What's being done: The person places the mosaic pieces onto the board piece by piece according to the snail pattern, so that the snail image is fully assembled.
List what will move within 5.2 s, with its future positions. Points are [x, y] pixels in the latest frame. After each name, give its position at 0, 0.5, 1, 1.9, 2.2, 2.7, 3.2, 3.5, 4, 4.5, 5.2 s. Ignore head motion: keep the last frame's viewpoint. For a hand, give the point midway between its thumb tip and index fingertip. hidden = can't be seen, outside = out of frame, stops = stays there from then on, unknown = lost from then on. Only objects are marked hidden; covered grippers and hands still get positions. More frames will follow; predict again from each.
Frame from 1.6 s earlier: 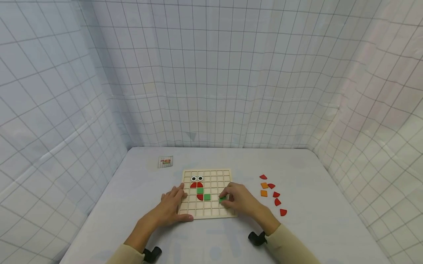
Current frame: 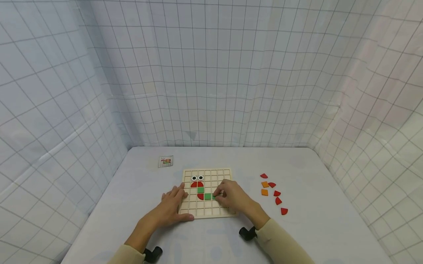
red quarter-circle tile: [264, 176] [264, 176] [264, 176] [264, 176] [264, 176] [262, 176] [261, 177] [261, 176] [263, 175] [259, 176] [243, 180]
right hand: [208, 198] [208, 198] [215, 194] [250, 176] [253, 175] [253, 177] [252, 178] [253, 176] [256, 174] [252, 174] [236, 180]

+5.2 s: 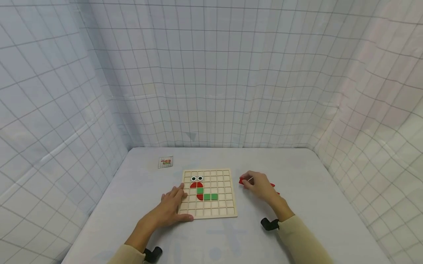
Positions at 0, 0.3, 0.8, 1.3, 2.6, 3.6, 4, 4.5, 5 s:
red quarter-circle tile: [242, 180] [232, 187] [223, 192] [221, 194] stops
right hand: [235, 181] [225, 187] [215, 193] [213, 193] [217, 199] [247, 185] [255, 184] [263, 187] [264, 186]

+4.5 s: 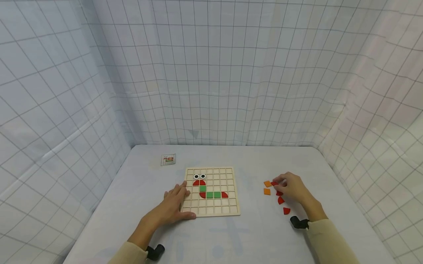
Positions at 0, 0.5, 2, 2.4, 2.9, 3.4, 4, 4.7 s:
red quarter-circle tile: [274, 183] [275, 183] [250, 176] [236, 178] [221, 179] [210, 181] stops
right hand: [267, 186] [268, 185] [243, 177] [230, 177] [215, 178] [204, 179] [203, 181] [204, 182]

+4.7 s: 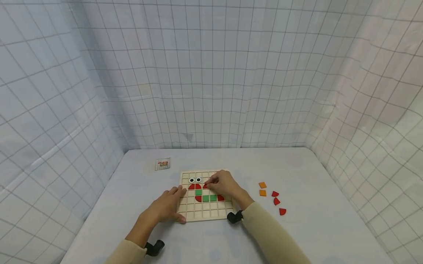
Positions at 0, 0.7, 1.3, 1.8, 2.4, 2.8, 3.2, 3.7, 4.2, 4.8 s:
red quarter-circle tile: [275, 194] [275, 194] [275, 194] [275, 194] [275, 194] [274, 194] [273, 195] [272, 194] [271, 190] [259, 189]
right hand: [200, 186] [214, 187] [247, 189] [264, 195] [266, 195] [265, 195] [265, 195] [265, 193] [264, 189] [252, 191]

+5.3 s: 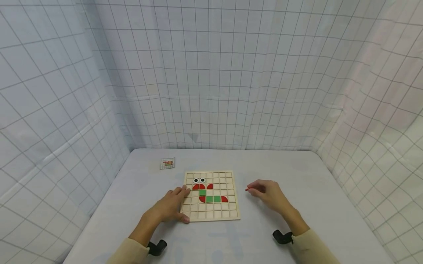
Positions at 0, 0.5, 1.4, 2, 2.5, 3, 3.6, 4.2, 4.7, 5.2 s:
red quarter-circle tile: [249, 189] [231, 191] [211, 192] stops
right hand: [241, 190] [223, 190] [204, 193] [203, 194] [203, 192] [208, 190] [229, 188] [253, 185] [259, 188] [258, 189]

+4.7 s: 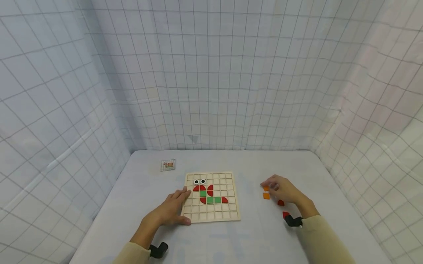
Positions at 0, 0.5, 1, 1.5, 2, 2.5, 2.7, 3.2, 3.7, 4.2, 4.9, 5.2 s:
orange square tile: [266, 188] [266, 188] [264, 188] [255, 185] [239, 184] [226, 185] [222, 186] [218, 187] stops
right hand: [258, 188] [257, 189] [256, 188] [248, 184] [232, 185] [219, 186] [215, 187] [212, 189] [208, 188] [210, 188] [230, 188] [240, 191]

